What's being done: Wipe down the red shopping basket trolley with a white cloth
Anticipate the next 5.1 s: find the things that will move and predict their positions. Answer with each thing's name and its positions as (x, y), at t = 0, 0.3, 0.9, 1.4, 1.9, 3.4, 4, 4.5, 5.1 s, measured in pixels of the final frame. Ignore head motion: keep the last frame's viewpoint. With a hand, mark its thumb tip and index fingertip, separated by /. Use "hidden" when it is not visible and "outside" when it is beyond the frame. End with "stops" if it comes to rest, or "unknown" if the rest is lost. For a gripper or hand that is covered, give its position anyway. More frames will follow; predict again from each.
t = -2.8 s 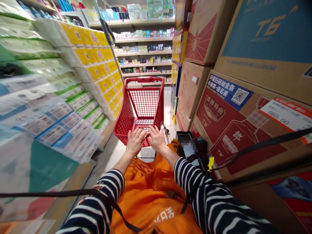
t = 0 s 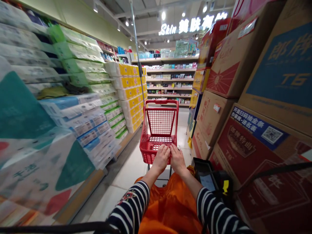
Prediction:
white cloth: hidden hidden (157, 153) (162, 153) (153, 152) (150, 151) (149, 151) (157, 151) (146, 148)
left hand: (166, 154)/(170, 149) (157, 153)/(160, 149) (154, 155)/(157, 149) (158, 156)/(161, 150) (152, 154)/(153, 149) (151, 152)/(152, 146) (150, 151)/(151, 147) (156, 153)/(158, 148) (148, 150)/(148, 145)

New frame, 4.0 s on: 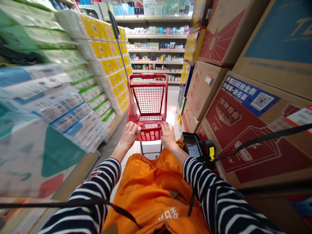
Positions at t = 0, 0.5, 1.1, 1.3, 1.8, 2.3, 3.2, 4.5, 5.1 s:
red shopping basket trolley: (148, 109) (148, 112) (148, 110) (149, 110) (149, 110) (148, 109) (145, 109) (137, 114) (139, 115)
white cloth: (138, 130) (146, 130) (135, 128) (136, 128) (138, 129) (141, 129) (151, 126) (147, 121) (130, 115)
left hand: (139, 130)/(140, 126) (146, 131)/(148, 127) (137, 129)/(137, 125) (140, 130)/(140, 125) (142, 129)/(142, 125) (141, 129)/(141, 127) (150, 129)/(154, 124) (143, 123)/(147, 118) unknown
right hand: (164, 135)/(161, 124) (164, 133)/(160, 124) (163, 132)/(158, 124) (162, 133)/(158, 124) (162, 134)/(158, 124) (160, 134)/(156, 125) (164, 127)/(164, 122) (159, 133)/(159, 123) (163, 131)/(163, 121)

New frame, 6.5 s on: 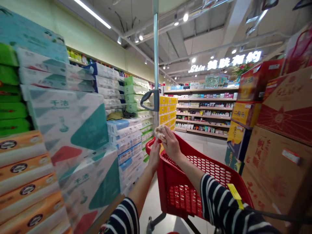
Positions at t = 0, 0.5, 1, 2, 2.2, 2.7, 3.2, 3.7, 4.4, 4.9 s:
red shopping basket trolley: (196, 181) (193, 181) (193, 182) (193, 178) (193, 178) (193, 178) (193, 178) (191, 177) (189, 178) (186, 173)
white cloth: (160, 134) (157, 150) (156, 143) (152, 164) (149, 163) (147, 158) (153, 185) (158, 184) (171, 190) (179, 188)
left hand: (159, 144)/(158, 138) (155, 163)/(150, 156) (156, 169)/(151, 159) (152, 181)/(147, 170) (150, 172)/(149, 168) (148, 172)/(147, 167) (150, 193)/(149, 179) (154, 196)/(152, 181) (167, 207)/(164, 189) (175, 210)/(171, 190)
right hand: (161, 138)/(159, 129) (159, 151)/(153, 146) (157, 147)/(152, 142) (153, 167)/(149, 162) (152, 164)/(148, 158) (152, 162)/(147, 156) (154, 184)/(150, 179) (159, 188)/(156, 180) (172, 196)/(167, 187) (182, 194)/(175, 184)

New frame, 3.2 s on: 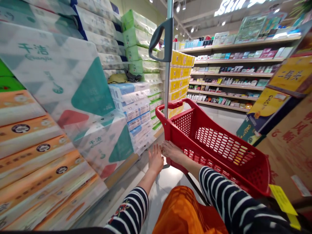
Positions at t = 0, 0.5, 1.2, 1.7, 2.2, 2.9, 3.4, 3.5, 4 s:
red shopping basket trolley: (210, 146) (207, 147) (204, 147) (201, 143) (204, 144) (206, 143) (202, 142) (201, 140) (205, 140)
white cloth: (163, 150) (169, 149) (181, 155) (192, 155) (205, 156) (220, 172) (234, 180) (230, 183) (218, 165)
left hand: (161, 156)/(160, 145) (165, 159)/(163, 146) (177, 168)/(174, 154) (186, 171)/(182, 155) (198, 175)/(195, 158) (215, 188)/(213, 169) (224, 189)/(219, 168) (223, 195)/(219, 173) (212, 174)/(206, 157)
right hand: (164, 149)/(161, 145) (169, 153)/(166, 146) (183, 160)/(178, 153) (194, 160)/(187, 151) (208, 162)/(200, 153) (222, 180)/(213, 169) (237, 188)/(229, 176) (231, 191)/(223, 180) (222, 175)/(215, 164)

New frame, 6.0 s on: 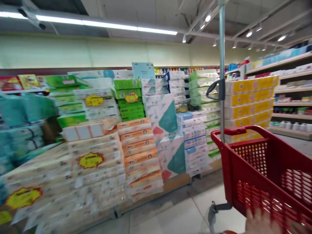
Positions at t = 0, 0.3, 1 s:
red shopping basket trolley: (268, 179) (294, 192) (286, 191)
left hand: outside/(285, 217) outside/(266, 202) outside/(276, 213)

